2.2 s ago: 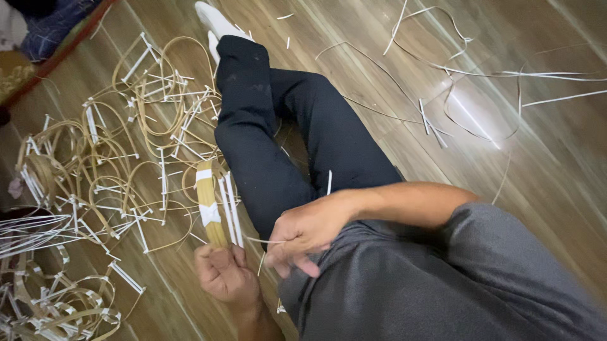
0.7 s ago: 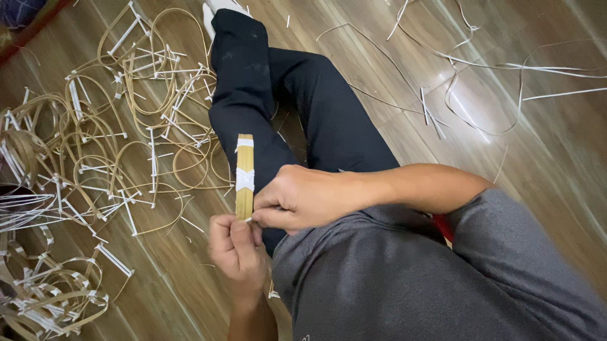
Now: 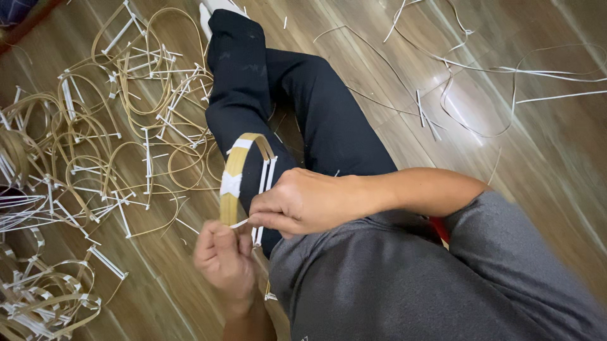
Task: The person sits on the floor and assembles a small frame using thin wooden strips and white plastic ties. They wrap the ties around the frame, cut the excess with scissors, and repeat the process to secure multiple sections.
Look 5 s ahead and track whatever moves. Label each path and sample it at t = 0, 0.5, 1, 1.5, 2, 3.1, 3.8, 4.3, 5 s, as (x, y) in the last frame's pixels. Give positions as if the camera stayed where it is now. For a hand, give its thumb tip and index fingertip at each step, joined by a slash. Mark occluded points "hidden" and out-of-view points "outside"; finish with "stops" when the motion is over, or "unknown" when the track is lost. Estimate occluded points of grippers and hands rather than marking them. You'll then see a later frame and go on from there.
arched wooden frame with white bindings: (243, 185) (297, 196) (274, 187) (266, 151) (266, 168) (245, 168) (230, 175) (307, 189) (216, 160)
white plastic tie: (240, 224) (239, 222) (228, 220) (191, 218) (239, 275) (261, 262) (241, 221) (242, 216) (239, 250)
left hand: (221, 226)/(237, 232) (253, 233)/(268, 242) (242, 228)/(258, 227) (269, 213)/(276, 218) (231, 194)/(241, 204) (220, 202)/(223, 210) (221, 222)/(223, 228) (273, 229)/(285, 221) (251, 199)/(252, 194)
right hand: (255, 227)/(262, 226) (232, 218)/(222, 214) (234, 217)/(218, 204) (264, 229)/(244, 214) (271, 255)/(256, 253) (289, 262)/(282, 251) (259, 229)/(256, 220) (234, 202)/(221, 197) (264, 243)/(245, 233)

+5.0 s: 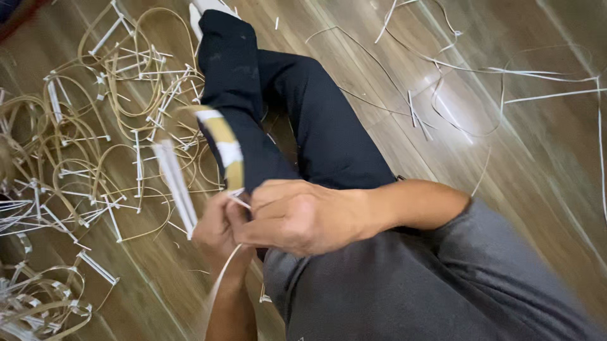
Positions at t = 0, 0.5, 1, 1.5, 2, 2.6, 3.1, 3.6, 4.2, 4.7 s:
arched wooden frame with white bindings: (207, 163) (227, 164) (218, 163) (301, 184) (238, 157) (225, 161) (203, 166) (291, 182) (225, 156) (239, 165)
white plastic tie: (232, 254) (230, 234) (244, 204) (239, 218) (163, 238) (248, 214) (252, 204) (248, 210) (178, 232) (245, 204)
left hand: (243, 202)/(244, 197) (222, 202)/(230, 214) (213, 208)/(218, 221) (272, 226)/(282, 225) (250, 206)/(257, 203) (224, 214)/(230, 220) (190, 211)/(200, 225) (259, 235)/(266, 233) (252, 207)/(251, 196) (223, 210)/(231, 212)
right hand: (258, 245)/(238, 236) (263, 215)/(251, 210) (265, 211)/(255, 184) (233, 217)/(222, 207) (281, 206)/(267, 182) (267, 209)/(255, 204) (286, 202)/(270, 171) (243, 199)/(249, 198) (272, 224)/(252, 198) (271, 216)/(265, 208)

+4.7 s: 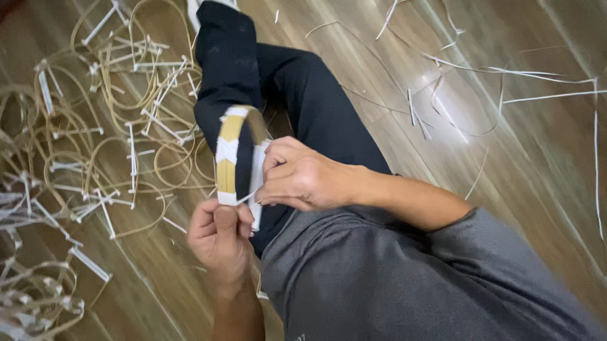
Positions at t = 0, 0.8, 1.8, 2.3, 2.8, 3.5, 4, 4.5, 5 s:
arched wooden frame with white bindings: (237, 159) (235, 169) (200, 236) (232, 246) (234, 238) (243, 215) (218, 238) (224, 241) (224, 246)
white plastic tie: (243, 199) (236, 211) (260, 187) (282, 201) (255, 196) (244, 207) (251, 206) (248, 216) (249, 213)
left hand: (221, 205)/(229, 207) (234, 216)/(218, 211) (226, 186)/(228, 172) (251, 194)/(248, 179) (251, 203)/(251, 196) (243, 229)/(240, 224) (242, 214)/(243, 210) (258, 224)/(255, 219) (260, 210)/(258, 208)
right hand: (269, 213)/(263, 204) (247, 210)/(243, 208) (294, 135)/(278, 124) (258, 189)/(238, 178) (260, 189)/(247, 186) (252, 188)/(238, 185) (254, 195)/(241, 190) stops

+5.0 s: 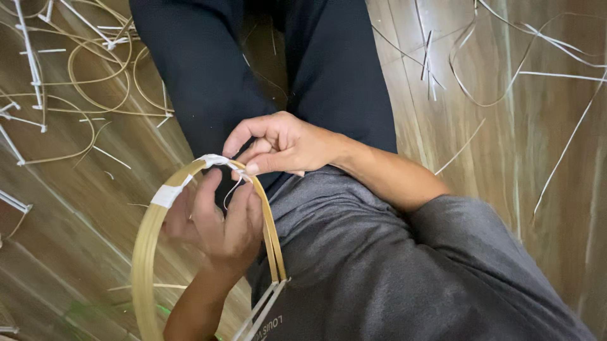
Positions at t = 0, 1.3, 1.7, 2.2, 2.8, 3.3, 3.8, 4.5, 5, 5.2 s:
arched wooden frame with white bindings: (201, 237) (198, 238) (201, 235) (201, 236) (226, 232) (220, 243) (205, 236) (85, 256) (72, 214) (81, 185)
white plastic tie: (233, 189) (236, 172) (235, 178) (248, 187) (235, 170) (228, 179) (219, 175) (148, 168) (105, 163) (89, 161)
black scissors: (397, 142) (397, 142) (397, 142) (397, 142) (397, 142) (397, 142) (397, 142) (397, 142) (411, 115) (417, 104)
left hand: (249, 185)/(247, 183) (240, 181)/(241, 179) (243, 185)/(242, 183) (229, 170)/(225, 171) (220, 163)/(212, 155) (216, 194)/(214, 186) (189, 172)/(186, 170) (90, 185)/(109, 175) (50, 239)/(36, 238) (65, 249)/(66, 248)
right hand: (248, 167)/(226, 154) (245, 172)/(225, 157) (245, 165)/(224, 149) (246, 168)/(225, 148) (241, 171)/(220, 145) (238, 193)/(230, 198) (236, 195)/(225, 199) (331, 46)/(312, 29) (381, 138)/(383, 131) (376, 134)/(376, 113)

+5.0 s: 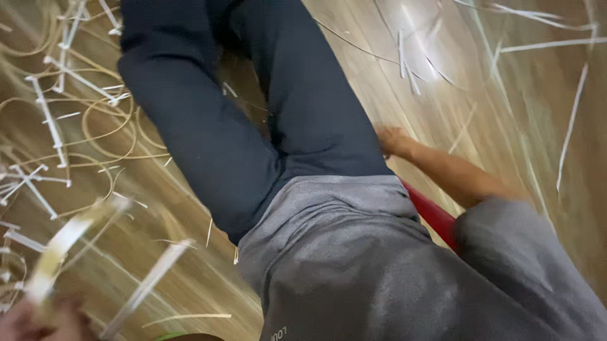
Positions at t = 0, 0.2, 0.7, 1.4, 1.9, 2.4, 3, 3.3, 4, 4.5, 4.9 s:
arched wooden frame with white bindings: (95, 260) (97, 232) (32, 266) (154, 194) (159, 188) (171, 182) (130, 198) (134, 198) (101, 263) hidden hidden
white plastic tie: (115, 209) (102, 210) (95, 219) (77, 242) (86, 233) (139, 190) (117, 252) (115, 230) (111, 283) hidden hidden
black scissors: (393, 104) (397, 93) (405, 70) (147, 212) (172, 204) (166, 202) (179, 219) (165, 219) (203, 126) (262, 48) outside
left hand: (78, 286)/(66, 287) (89, 292)/(90, 291) (42, 339)/(47, 327) (92, 292)/(125, 282) (107, 272)/(137, 268) (128, 262)/(158, 257) (125, 293)/(149, 272) (127, 282)/(152, 263) (127, 276)/(126, 276) (104, 293)/(102, 294) (140, 202)/(133, 202)
right hand: (374, 140)/(374, 134) (367, 137)/(362, 118) (400, 80)/(412, 74) (200, 219)/(161, 191) (206, 202)/(193, 177) (195, 199)/(183, 181) (203, 228)/(200, 211) (193, 228)/(172, 208) (198, 147)/(223, 147) (249, 58)/(275, 76) outside/(314, 24)

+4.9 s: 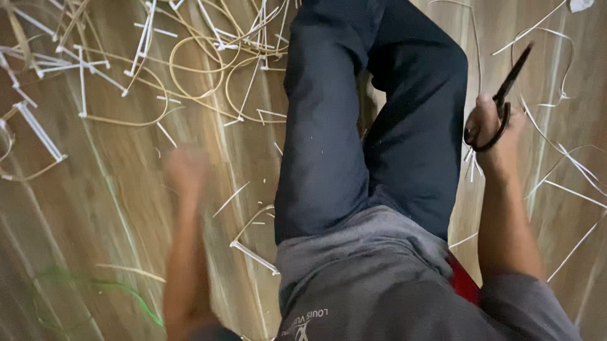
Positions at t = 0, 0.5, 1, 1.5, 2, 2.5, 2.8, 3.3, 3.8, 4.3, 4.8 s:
bunch of loose wooden hoops: (220, 71) (212, 64) (197, 67) (247, 101) (261, 101) (282, 95) (285, 101) (293, 102) (270, 94) (245, 131) (246, 135)
left hand: (197, 152)/(188, 148) (235, 89)/(216, 69) (206, 98)/(205, 86) (248, 140)/(244, 121) (273, 157)/(272, 144) (281, 165)/(284, 155) (277, 168)/(279, 154) (227, 118)/(219, 92) (256, 135)/(258, 127) (217, 150)/(227, 158) (218, 159)/(230, 168)
right hand: (482, 96)/(471, 120) (448, 113)/(445, 124) (483, 104)/(482, 111) (457, 107)/(458, 108) (396, 88)/(400, 65) (290, 131)/(284, 105) (293, 121)/(285, 101) (298, 104)/(289, 90) (293, 101)/(302, 54) (261, 108)/(236, 89) (257, 110)/(226, 87)

